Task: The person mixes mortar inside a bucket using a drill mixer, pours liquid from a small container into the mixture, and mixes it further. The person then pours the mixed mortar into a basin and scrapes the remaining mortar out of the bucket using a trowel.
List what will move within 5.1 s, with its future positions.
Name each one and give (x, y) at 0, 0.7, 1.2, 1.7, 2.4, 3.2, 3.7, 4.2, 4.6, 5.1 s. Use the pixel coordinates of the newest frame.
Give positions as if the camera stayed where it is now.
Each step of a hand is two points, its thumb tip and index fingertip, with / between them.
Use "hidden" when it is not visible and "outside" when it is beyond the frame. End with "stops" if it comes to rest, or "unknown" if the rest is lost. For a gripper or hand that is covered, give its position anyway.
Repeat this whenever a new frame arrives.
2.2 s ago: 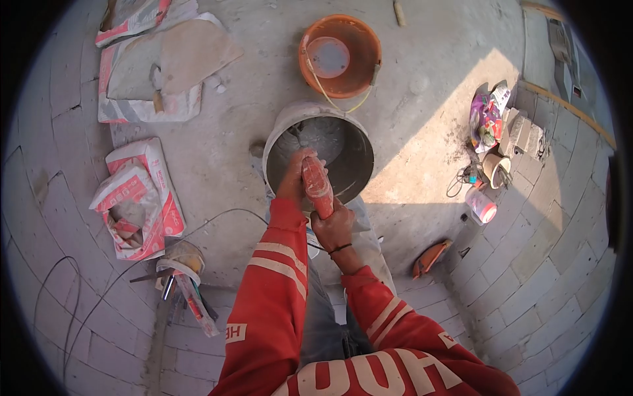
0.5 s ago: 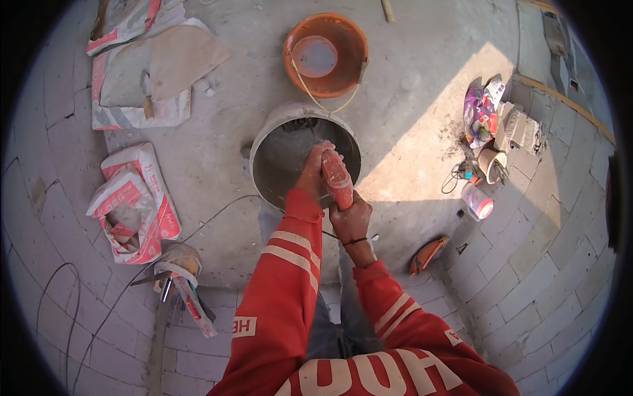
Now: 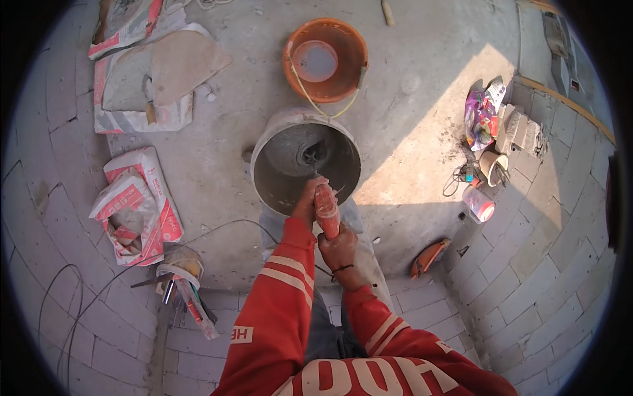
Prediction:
red drill mixer: (326, 207) (318, 199) (311, 201) (314, 197) (304, 188) (265, 190) (270, 193) (265, 189) (263, 192) (293, 204)
small white paint pail with colorful label: hidden hidden hidden hidden (302, 245) (302, 245) (299, 241) (339, 265) (335, 250) (374, 238)
left hand: (320, 178)/(326, 183) (312, 167)/(315, 171) (306, 170)/(311, 176) (309, 166)/(316, 173) (299, 171)/(306, 171) (263, 176)/(267, 182) (273, 180)/(273, 177) (267, 175)/(267, 167) (269, 175)/(269, 168) (293, 191)/(296, 182)
right hand: (324, 233)/(330, 228) (315, 226)/(322, 220) (310, 229)/(316, 221) (311, 226)/(317, 217) (294, 218)/(306, 212) (287, 266)/(282, 266) (290, 256)/(296, 264) (370, 274)/(375, 255) (359, 214)/(359, 209) (413, 241)/(412, 220)

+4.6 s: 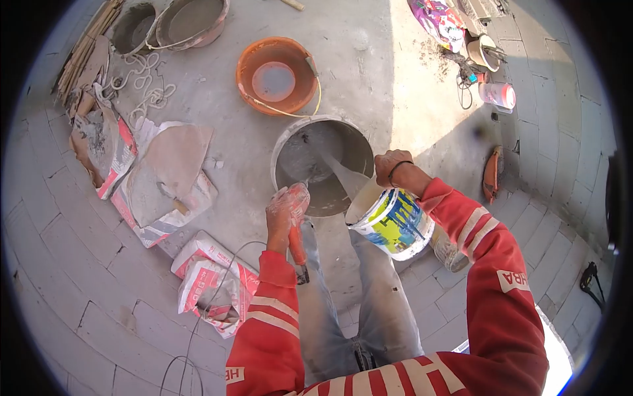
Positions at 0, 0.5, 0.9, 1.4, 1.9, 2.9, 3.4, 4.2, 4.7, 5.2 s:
red drill mixer: (296, 208) (324, 202) (347, 203) (355, 202) (334, 178) (351, 174) (342, 177) (322, 185) (323, 194) (333, 202)
small white paint pail with colorful label: (391, 219) (422, 187) (407, 149) stops
left hand: (290, 192)/(289, 187) (315, 192)/(316, 183) (342, 190)/(346, 190) (347, 177)/(347, 183) (325, 154)/(326, 160) (346, 146)/(346, 153) (332, 150)/(337, 155) (309, 161)/(314, 164) (310, 169)/(315, 175) (318, 179)/(321, 182)
right hand: (383, 175)/(383, 171) (452, 167)/(438, 149) (408, 209)/(407, 185) (353, 223)/(361, 222) (338, 201)/(345, 197) (351, 198)/(355, 193) (344, 203)/(346, 194) (325, 210)/(328, 200) (329, 219)/(331, 211) (342, 224)/(345, 220)

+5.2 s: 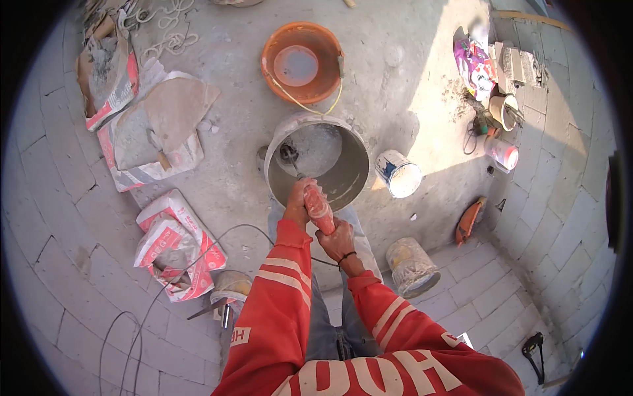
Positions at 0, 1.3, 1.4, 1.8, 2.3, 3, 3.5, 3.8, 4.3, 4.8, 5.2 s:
red drill mixer: (318, 206) (353, 189) (351, 190) (341, 198) (335, 195) (316, 184) (332, 178) (324, 187) (327, 184) (346, 175) (352, 175)
left hand: (310, 179)/(312, 183) (351, 162)/(348, 167) (351, 162)/(350, 167) (342, 171)/(342, 177) (336, 167)/(337, 173) (307, 158)/(312, 161) (320, 152)/(326, 154) (311, 161)/(318, 163) (312, 157)/(318, 160) (338, 146)/(339, 153) (346, 145)/(347, 152)
right hand: (321, 230)/(324, 226) (350, 211)/(353, 208) (348, 213)/(351, 210) (339, 223)/(343, 218) (331, 219)/(336, 215) (318, 209)/(322, 204) (331, 204)/(334, 200) (326, 209)/(331, 205) (329, 208)/(334, 206) (343, 199)/(347, 200) (348, 198)/(353, 198)

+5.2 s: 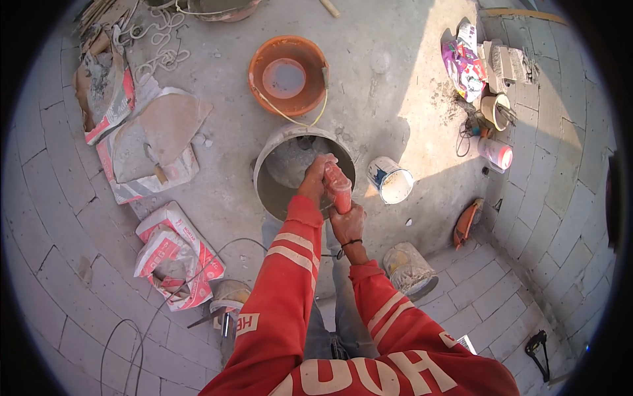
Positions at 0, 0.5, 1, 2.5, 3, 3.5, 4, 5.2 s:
red drill mixer: (337, 184) (338, 187) (338, 192) (333, 198) (322, 195) (307, 192) (298, 205) (314, 200)
left hand: (331, 155)/(333, 161) (334, 159)/(335, 163) (332, 164)/(335, 168) (321, 170)/(329, 173) (312, 169)/(320, 171) (292, 169)/(303, 169) (284, 180)/(294, 183) (298, 173)/(305, 177)
right hand: (332, 207)/(338, 207) (333, 210)/(339, 210) (333, 214)/(339, 214) (330, 220)/(334, 217) (320, 218)/(324, 212) (307, 219)/(311, 210) (301, 230)/(306, 225) (318, 222)/(324, 219)

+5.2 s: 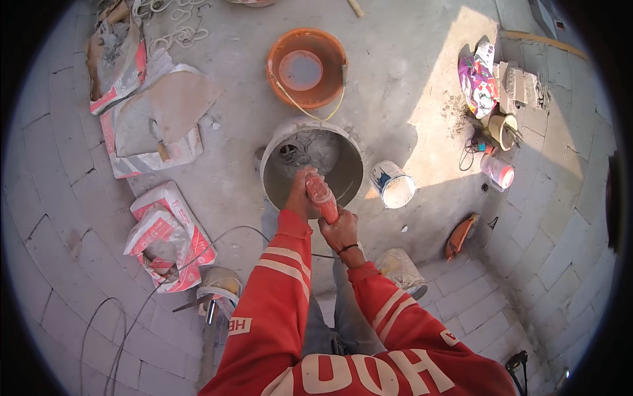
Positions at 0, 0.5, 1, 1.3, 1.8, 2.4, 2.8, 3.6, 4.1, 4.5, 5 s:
red drill mixer: (320, 195) (330, 186) (336, 194) (335, 198) (338, 186) (338, 203) (326, 189) (337, 206) (295, 238) (236, 323) (136, 232)
left hand: (307, 166)/(313, 171) (318, 159)/(323, 163) (326, 163)/(331, 169) (324, 170)/(329, 176) (330, 157)/(335, 163) (329, 176)/(333, 183) (314, 161)/(318, 165) (335, 180)/(335, 182) (312, 215)/(312, 219) (247, 334)/(243, 324) (139, 236)/(131, 233)
right hand: (323, 218)/(328, 215) (329, 209)/(335, 207) (334, 216)/(339, 213) (333, 221)/(338, 219) (336, 210)/(340, 207) (335, 226)/(339, 224) (324, 213)/(328, 212) (331, 230)/(336, 229) (267, 269)/(276, 264) (252, 344)/(249, 332) (325, 258)/(328, 253)

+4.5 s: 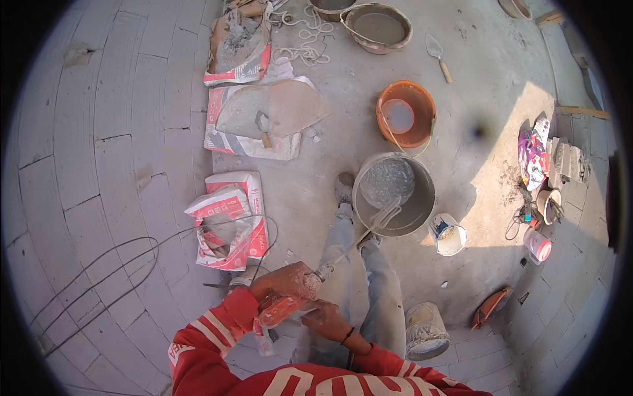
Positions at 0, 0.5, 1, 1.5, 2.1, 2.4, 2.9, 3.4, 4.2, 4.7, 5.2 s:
red drill mixer: (295, 294) (232, 195) (240, 150) (244, 149) stops
large white mixing bucket: (394, 194) (394, 194) (394, 194) (394, 194) (394, 194) (390, 197) (363, 180) (345, 183) (384, 199) (414, 174) (414, 165)
left hand: (312, 298)/(309, 290) (230, 190)/(221, 186) (243, 135)/(234, 138) (253, 135)/(244, 134) (293, 145)/(289, 135) (404, 217)/(403, 201) (393, 207)/(381, 188) (367, 210)/(362, 198) (419, 231)/(424, 209) (436, 182)/(444, 171) (435, 154)/(441, 146)
right hand: (304, 316)/(306, 304) (389, 264)/(393, 261) (312, 238)/(317, 236) (350, 239)/(356, 238) (428, 227)/(423, 234) (433, 214)/(420, 220) (381, 222)/(377, 218) (396, 201)/(384, 204) (418, 246)/(400, 255) (425, 245)/(404, 251) (425, 232)/(404, 241)

